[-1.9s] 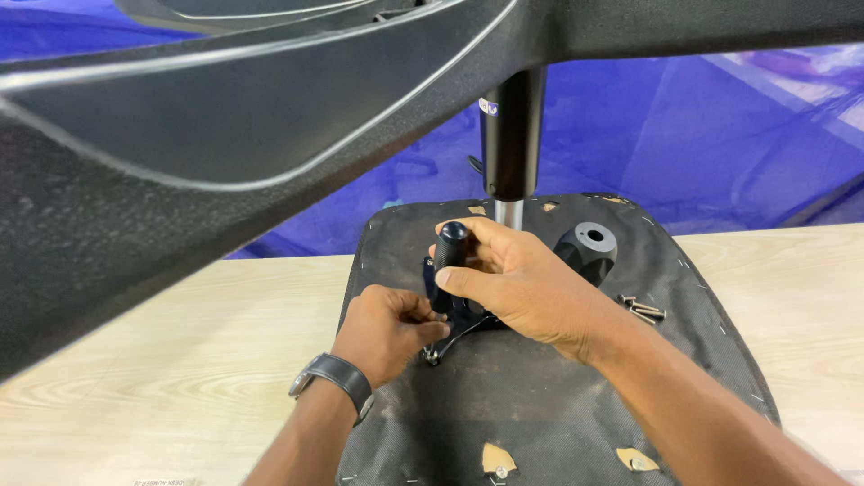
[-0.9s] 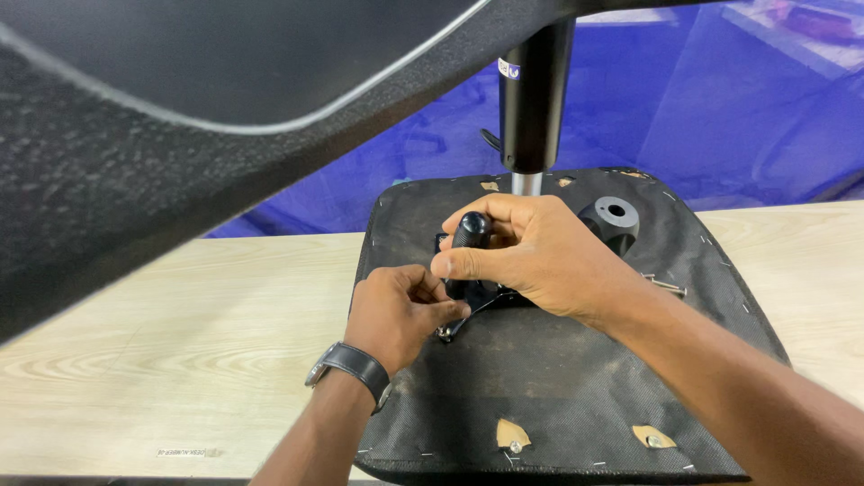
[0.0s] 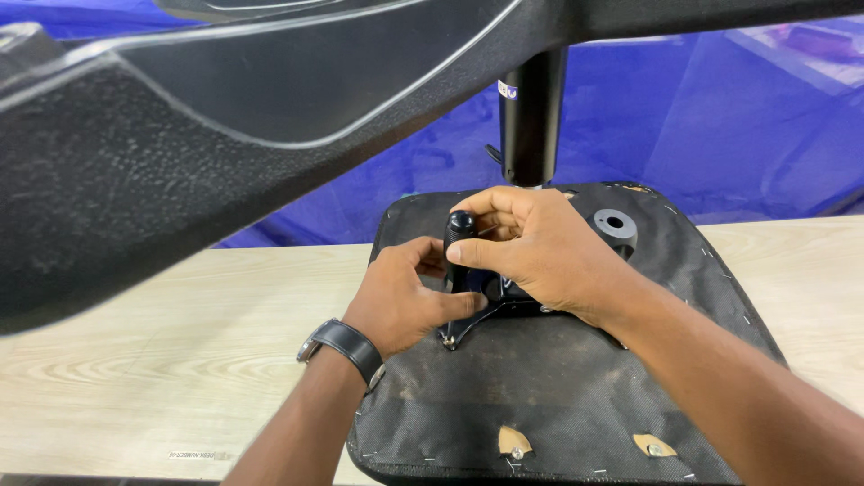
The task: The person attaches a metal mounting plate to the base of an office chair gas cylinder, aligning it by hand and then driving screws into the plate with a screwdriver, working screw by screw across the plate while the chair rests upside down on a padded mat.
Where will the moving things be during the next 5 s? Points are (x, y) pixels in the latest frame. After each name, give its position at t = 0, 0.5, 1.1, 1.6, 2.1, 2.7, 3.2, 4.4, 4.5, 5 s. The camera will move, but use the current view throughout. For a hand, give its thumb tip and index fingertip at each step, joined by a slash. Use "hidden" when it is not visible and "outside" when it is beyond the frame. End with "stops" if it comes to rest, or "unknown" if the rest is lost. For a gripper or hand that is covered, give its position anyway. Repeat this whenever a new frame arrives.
black-handled screwdriver: (456, 269) (460, 263) (463, 257) (459, 261) (459, 260) (457, 263) (464, 259) (483, 260) (480, 259) (483, 267)
silver screw: (448, 342) (448, 342) (448, 342) (448, 342) (448, 342) (448, 342) (448, 342) (450, 346) (446, 346) (466, 350)
left hand: (481, 301)/(458, 260) (464, 296)/(462, 272) (467, 290)/(461, 268) (463, 295)/(461, 275) (463, 295)/(459, 274) (461, 297)/(457, 277) (461, 304)/(455, 271) (447, 347)/(440, 346) (443, 346)/(438, 344) (478, 336)/(472, 319)
right hand: (457, 252)/(451, 219) (457, 263)/(446, 237) (458, 252)/(462, 249) (452, 258)/(453, 255) (453, 257)/(456, 258) (454, 263)/(457, 262) (456, 256)/(457, 251) (473, 253)/(477, 250) (472, 254)/(479, 252) (474, 260)/(479, 257)

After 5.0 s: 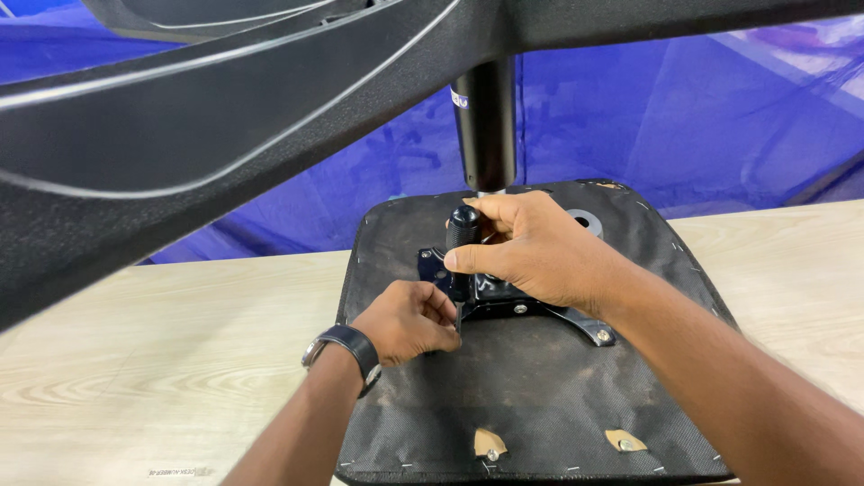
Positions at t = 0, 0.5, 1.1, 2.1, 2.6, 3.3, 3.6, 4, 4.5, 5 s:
black-handled screwdriver: (460, 270) (482, 275) (492, 278) (552, 258) (586, 272) (556, 278) (561, 267) (567, 271) (559, 268) (568, 270)
silver screw: (451, 353) (474, 357) (493, 359) (514, 361) stops
left hand: (463, 338)/(457, 321) (476, 379)/(474, 352) (494, 387)/(484, 344) (524, 391)/(520, 367) (535, 396)/(518, 345) (536, 393)/(514, 347) (541, 386)/(512, 340) (546, 393)/(514, 334) (557, 390)/(514, 329) (564, 388)/(515, 329)
right hand: (451, 264)/(456, 260) (458, 267)/(488, 264) (474, 268)/(497, 273) (534, 242)/(538, 222) (570, 271)/(572, 241) (541, 283)/(555, 271) (550, 272)/(568, 265) (555, 278)/(576, 275) (548, 267)/(567, 257) (555, 273)/(565, 262)

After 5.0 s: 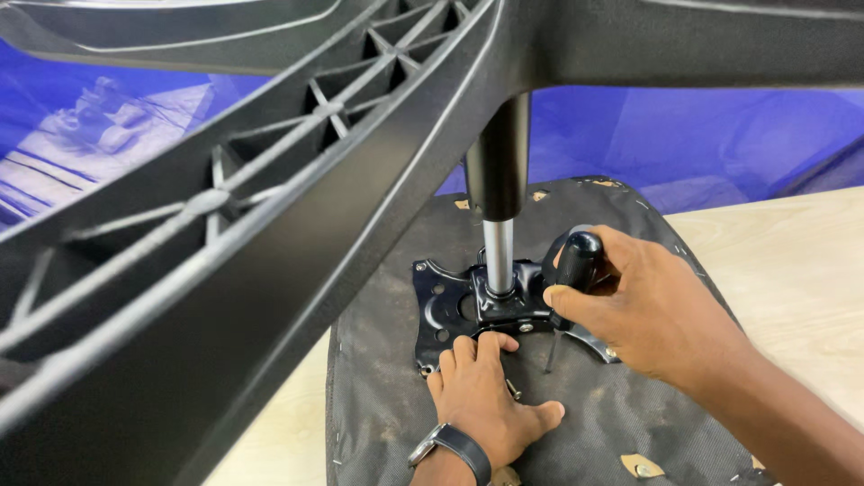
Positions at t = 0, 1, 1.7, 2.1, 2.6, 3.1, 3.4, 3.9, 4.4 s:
black-handled screwdriver: (568, 290) (662, 266) (663, 283) (662, 287) (651, 290) (652, 292) (674, 303) (658, 300) (667, 295)
left hand: (559, 414)/(510, 344) (562, 398)/(533, 358) (600, 378)/(607, 362) (625, 372)/(613, 377) (612, 376)/(612, 365) (640, 353)/(623, 346) (645, 361)/(635, 354) (640, 350)/(630, 336) (625, 346)/(641, 360)
right hand: (554, 294)/(566, 281) (644, 245)/(668, 231) (644, 277)/(677, 266) (640, 280)/(675, 269) (621, 287)/(693, 275) (627, 282)/(674, 260) (675, 277)/(653, 233) (634, 264)/(670, 254) (655, 262)/(695, 268)

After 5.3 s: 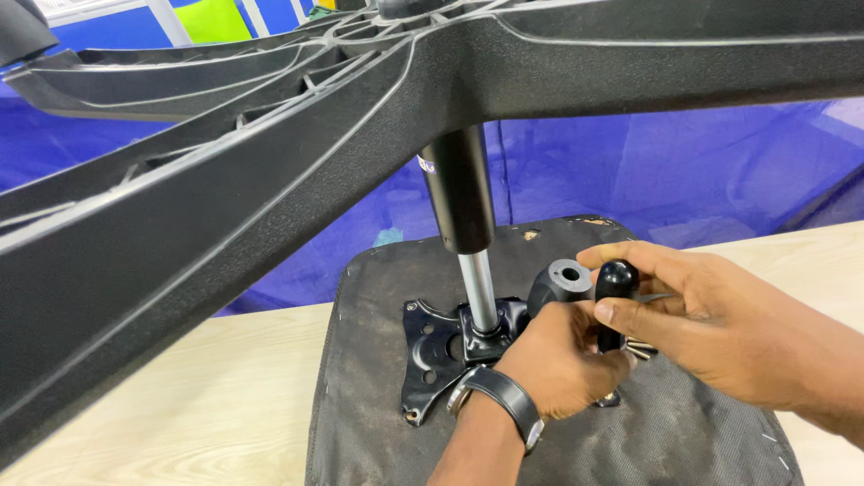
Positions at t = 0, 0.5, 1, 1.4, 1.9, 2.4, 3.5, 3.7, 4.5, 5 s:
black-handled screwdriver: (612, 324) (625, 311) (635, 300) (623, 305) (616, 304) (612, 305) (610, 306) (614, 305) (601, 302) (607, 303)
left hand: (629, 365)/(623, 352) (653, 345)/(611, 343) (641, 327)/(628, 305) (647, 334)/(606, 322) (627, 332)/(610, 287) (616, 317)/(624, 267) (609, 331)/(611, 279) (617, 328)/(609, 278) (613, 325)/(606, 307) (618, 327)/(613, 309)
right hand: (599, 312)/(582, 272) (629, 272)/(641, 252) (641, 261)/(631, 253) (618, 271)/(614, 261) (630, 269)/(616, 259) (627, 284)/(618, 268) (615, 270)/(602, 255) (604, 270)/(599, 262) (605, 269)/(612, 260) (592, 274)/(605, 253)

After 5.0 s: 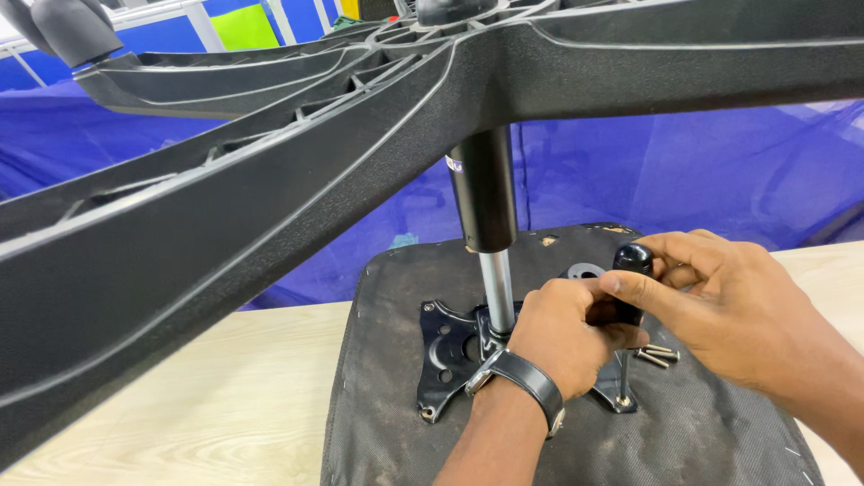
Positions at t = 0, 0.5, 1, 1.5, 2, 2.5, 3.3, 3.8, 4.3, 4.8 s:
left hand: (639, 334)/(633, 316) (656, 330)/(614, 317) (648, 340)/(645, 305) (649, 326)/(613, 314) (655, 328)/(614, 310) (645, 333)/(609, 308) (639, 341)/(634, 320) (639, 340)/(631, 330) (642, 339)/(629, 338) (641, 335)/(627, 330)
right hand: (613, 280)/(625, 260) (625, 279)/(613, 261) (626, 294)/(642, 278) (631, 286)/(622, 262) (616, 275)/(618, 267) (624, 282)/(609, 259) (622, 281)/(630, 277) (633, 283)/(627, 281) (651, 287)/(638, 280) (651, 286)/(636, 280)

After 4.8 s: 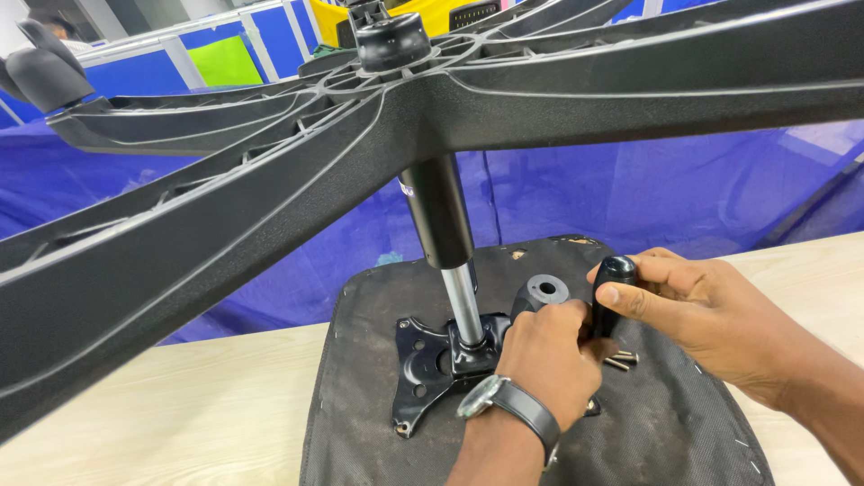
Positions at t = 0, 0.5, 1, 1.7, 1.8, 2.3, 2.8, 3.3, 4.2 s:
right hand: (614, 293)/(601, 288) (596, 290)/(613, 302) (593, 292)/(583, 291) (582, 293)/(598, 298) (584, 292)/(588, 286) (597, 292)/(592, 271) (597, 294)/(586, 275) (592, 290)/(602, 282) (575, 281)/(561, 269)

